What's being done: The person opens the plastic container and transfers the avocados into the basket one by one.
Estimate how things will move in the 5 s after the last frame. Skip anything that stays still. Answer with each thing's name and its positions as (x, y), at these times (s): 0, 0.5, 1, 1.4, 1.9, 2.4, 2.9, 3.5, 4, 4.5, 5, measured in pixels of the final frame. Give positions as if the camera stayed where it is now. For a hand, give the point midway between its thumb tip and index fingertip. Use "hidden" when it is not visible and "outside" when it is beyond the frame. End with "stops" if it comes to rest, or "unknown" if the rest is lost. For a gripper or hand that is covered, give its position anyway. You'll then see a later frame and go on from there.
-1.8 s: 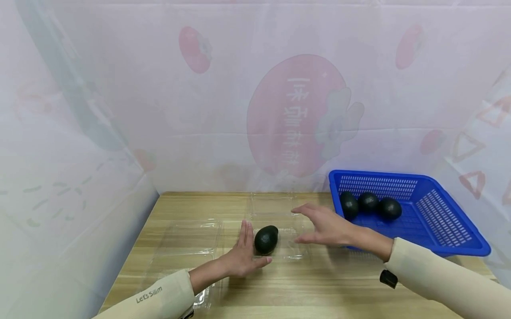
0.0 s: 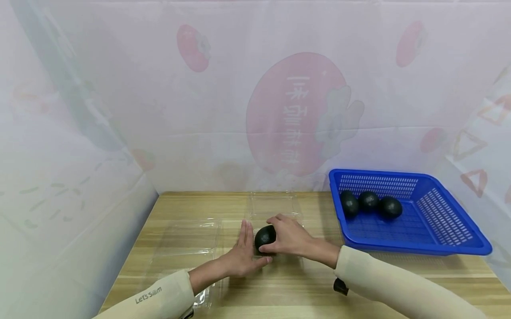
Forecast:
dark green avocado: (266, 238) (266, 238) (270, 238) (267, 238) (269, 238) (271, 236) (274, 234) (279, 231) (283, 227) (294, 222) (307, 216)
right hand: (257, 234) (256, 236) (261, 237) (259, 238) (260, 239) (260, 237) (261, 235) (263, 233) (268, 229) (278, 223) (290, 217)

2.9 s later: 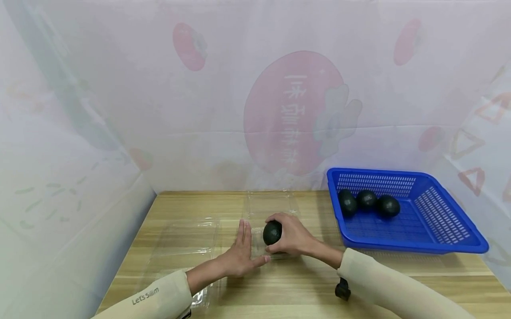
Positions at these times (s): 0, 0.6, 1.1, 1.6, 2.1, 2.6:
dark green avocado: (272, 233) (277, 230) (281, 227) (292, 221) (305, 215) (318, 210)
right hand: (259, 234) (261, 232) (266, 228) (276, 222) (288, 216) (299, 213)

